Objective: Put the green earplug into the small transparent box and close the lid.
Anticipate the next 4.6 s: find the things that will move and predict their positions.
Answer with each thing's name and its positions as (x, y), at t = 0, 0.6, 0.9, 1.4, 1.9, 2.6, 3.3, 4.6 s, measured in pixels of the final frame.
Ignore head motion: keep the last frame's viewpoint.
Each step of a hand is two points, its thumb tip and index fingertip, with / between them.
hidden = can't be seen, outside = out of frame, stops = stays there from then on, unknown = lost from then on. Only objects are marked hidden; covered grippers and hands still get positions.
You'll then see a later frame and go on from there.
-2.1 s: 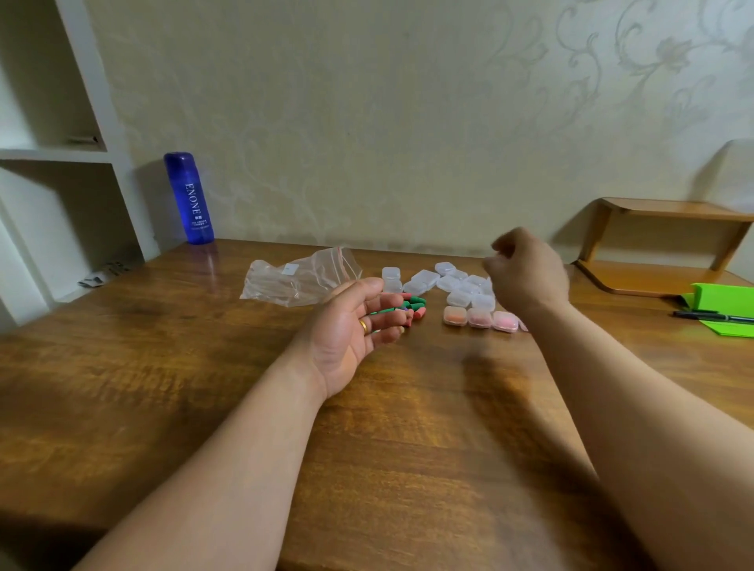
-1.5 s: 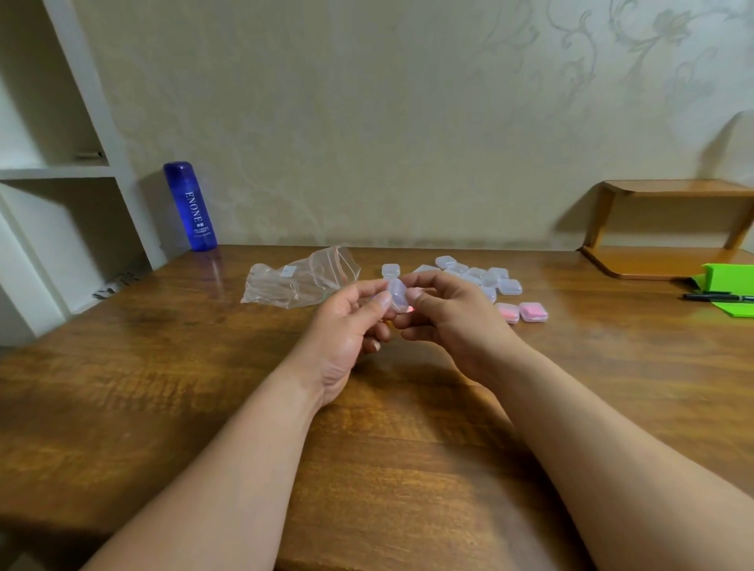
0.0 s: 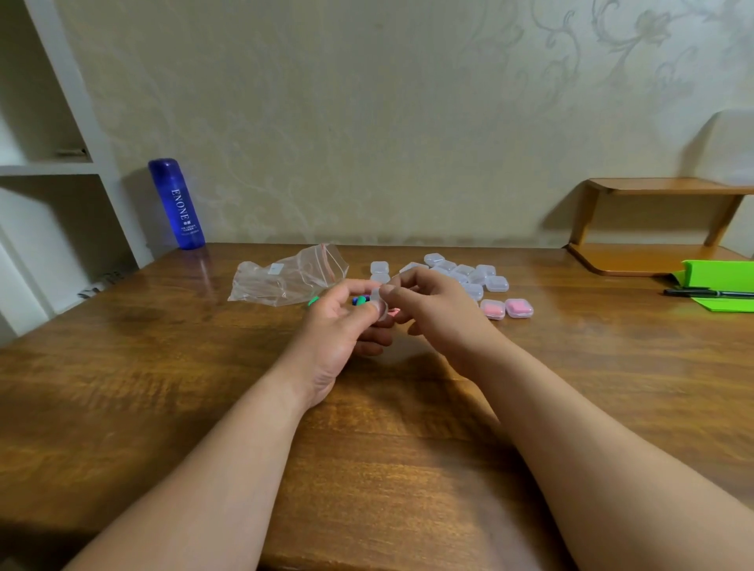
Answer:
small transparent box: (378, 304) (387, 312) (386, 312) (382, 301) (363, 320) (328, 308) (344, 311) (306, 299)
pale brown earplug: hidden hidden hidden hidden hidden (389, 307) (352, 296) (313, 310)
left hand: (381, 299)/(384, 287) (388, 309)/(400, 291) (386, 309)/(398, 290) (368, 307)/(380, 289) (376, 302)/(390, 304) (317, 277)/(352, 292) (345, 287)/(371, 291) (293, 282)/(327, 283)
right hand: (387, 287)/(387, 295) (386, 298)/(392, 305) (385, 299)/(391, 305) (407, 289)/(404, 293) (401, 268)/(392, 279) (404, 310)/(400, 294) (358, 294)/(367, 298) (375, 313)/(361, 301)

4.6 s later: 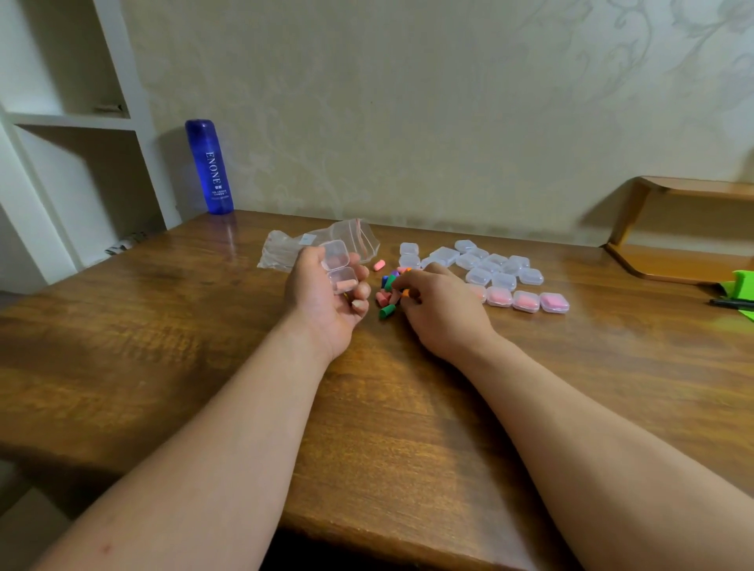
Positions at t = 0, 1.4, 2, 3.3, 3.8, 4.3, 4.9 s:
small transparent box: (341, 273) (380, 283) (381, 287) (399, 287) (474, 267) (558, 319) (566, 321)
pale brown earplug: (346, 285) (374, 295) (372, 298) hidden hidden hidden hidden
pale brown earplug: (396, 297) (393, 258) (376, 289) hidden hidden hidden hidden
left hand: (329, 254)/(362, 259) (369, 260)/(393, 266) (367, 258)/(399, 271) (393, 284)/(401, 266) (399, 270)/(408, 262) (404, 271)/(417, 266) (394, 264)/(410, 262)
right hand: (408, 294)/(393, 281) (398, 258)/(409, 264) (389, 275)/(385, 276) (388, 300)/(391, 246) (463, 267)/(454, 246) (545, 321)/(541, 301) (549, 315)/(552, 285)

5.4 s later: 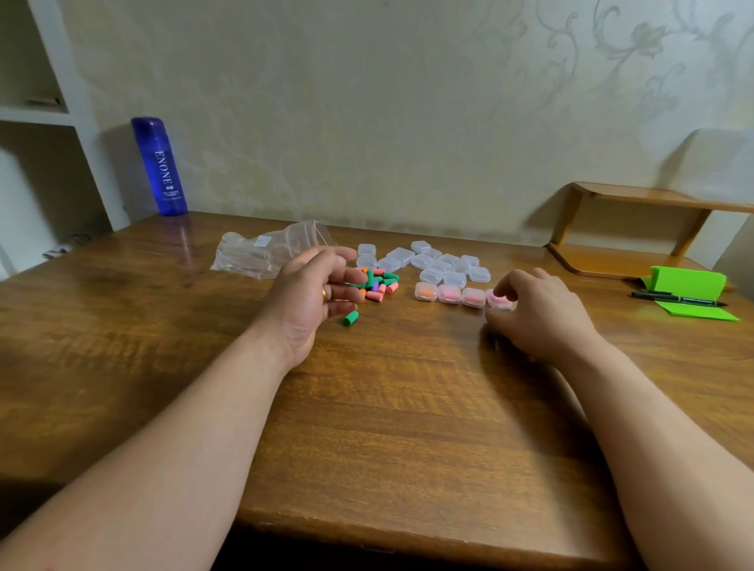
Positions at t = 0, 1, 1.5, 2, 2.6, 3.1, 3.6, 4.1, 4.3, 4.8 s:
small transparent box: (431, 277) (431, 277) (414, 263) (393, 245) (374, 284) (376, 295) (373, 300) (376, 295) (370, 289) (342, 292)
left hand: (338, 261)/(356, 259) (293, 238)/(331, 253) (300, 236)/(334, 254) (359, 265)/(359, 251) (384, 286)/(380, 262) (375, 299)/(384, 277) (371, 301)/(382, 285) (363, 295)/(374, 282) (364, 301)/(369, 279) (339, 252)/(369, 281)
right hand: (489, 308)/(495, 291) (474, 256)/(456, 239) (436, 283)/(443, 278) (395, 239)/(392, 240) (377, 268)/(370, 281) (375, 279)/(378, 283) (372, 285)/(380, 287) (392, 286)/(388, 283) (398, 274)/(390, 276) (392, 249)/(376, 257)

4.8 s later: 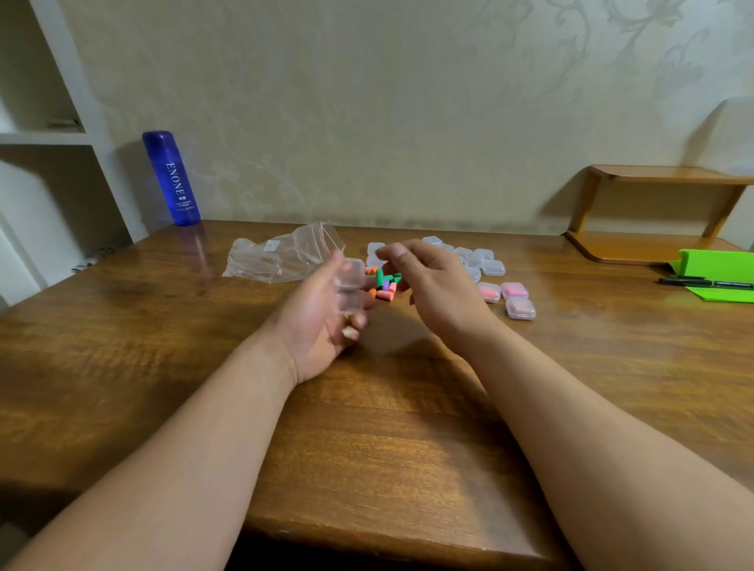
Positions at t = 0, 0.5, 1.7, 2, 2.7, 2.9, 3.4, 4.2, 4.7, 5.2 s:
small transparent box: (350, 294) (312, 285) (335, 284) (339, 284) (329, 282) (327, 280) (327, 280) (342, 284) stops
pink earplug: hidden (385, 296) (334, 282) (337, 292) (331, 292) (331, 290) (330, 292) (345, 292) stops
pink earplug: hidden hidden hidden hidden (401, 288) (398, 284) (390, 275) (375, 259) (340, 285) (343, 286)
left hand: (344, 253)/(377, 282) (300, 249)/(336, 270) (320, 244)/(365, 263) (326, 243)/(363, 265) (316, 244)/(354, 267) (316, 243)/(353, 265) (316, 243)/(355, 266) (325, 251)/(362, 272) stops
right hand: (398, 248)/(383, 257) (404, 285)/(393, 274) (343, 284)/(347, 284) (345, 288)/(346, 288) (427, 273)/(413, 260) (394, 286)/(386, 276) (388, 287)/(395, 282) (383, 255)/(379, 257) (361, 281)/(349, 279) (375, 266)/(358, 258)

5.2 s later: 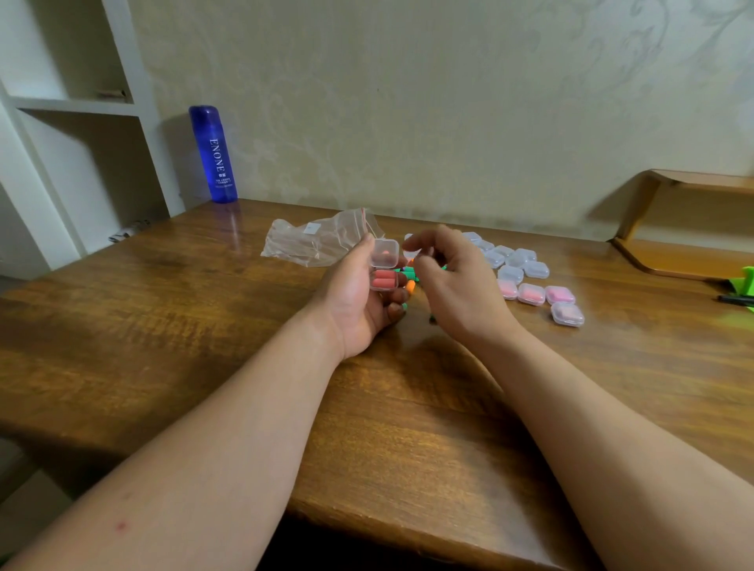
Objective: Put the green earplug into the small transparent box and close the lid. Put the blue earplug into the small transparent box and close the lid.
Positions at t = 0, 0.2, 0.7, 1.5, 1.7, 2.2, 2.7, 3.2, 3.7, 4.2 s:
small transparent box: (384, 272) (384, 270) (385, 273) (409, 272) (432, 267) (531, 293) (537, 307) stops
small transparent box: (510, 274) (510, 274) (510, 274) (510, 274) (510, 274) (510, 274) (510, 274) (489, 263) (467, 251) (446, 240)
left hand: (370, 236)/(410, 262) (368, 230)/(421, 251) (388, 246)/(417, 258) (408, 269)/(421, 267) (416, 269)/(427, 265) (406, 260)/(416, 256) (410, 259)/(418, 257) (380, 239)/(409, 253) (377, 222)/(413, 252) (417, 250)/(414, 239)
right hand: (423, 256)/(405, 246) (382, 288)/(395, 238) (391, 285)/(399, 262) (404, 285)/(398, 254) (428, 271)/(413, 252) (518, 298)/(515, 283) (524, 309)/(524, 291) (524, 266)/(509, 252) (507, 267)/(518, 271) (448, 228)/(444, 228)

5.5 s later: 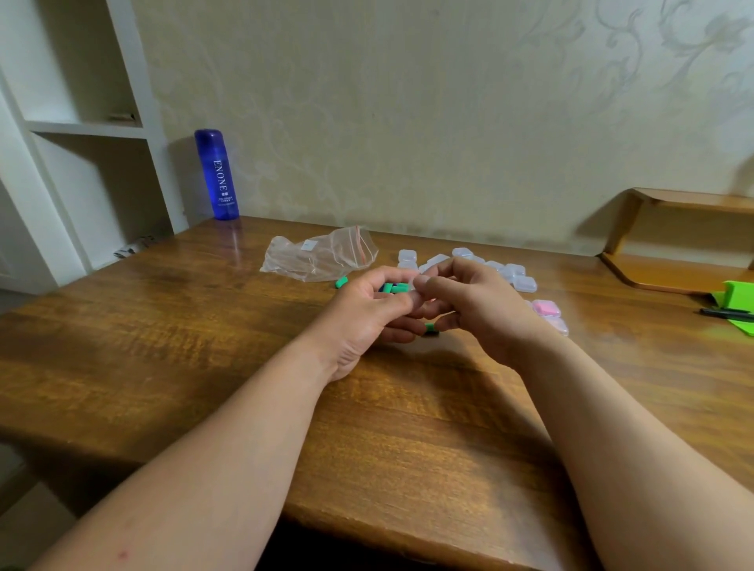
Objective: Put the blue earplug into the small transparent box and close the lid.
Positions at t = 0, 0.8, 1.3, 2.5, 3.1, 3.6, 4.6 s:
small transparent box: (416, 297) (418, 293) (393, 305) (368, 294) (370, 295) (354, 287) (377, 298)
green earplug: (431, 328) (431, 328) (431, 328) hidden (367, 306) (355, 298) (377, 308)
green earplug: hidden hidden hidden (398, 291) (398, 291) (398, 291) (380, 290)
left hand: (421, 296)/(423, 277) (410, 305)/(417, 292) (393, 264)/(428, 289) (362, 261)/(394, 279) (363, 262)/(400, 273) (342, 254)/(380, 274) (370, 266)/(407, 281)
right hand: (419, 280)/(422, 283) (425, 275)/(422, 278) (429, 261)/(417, 283) (421, 281)/(417, 282) (379, 300)/(376, 298) (416, 307)/(393, 297) (391, 288)/(384, 287)

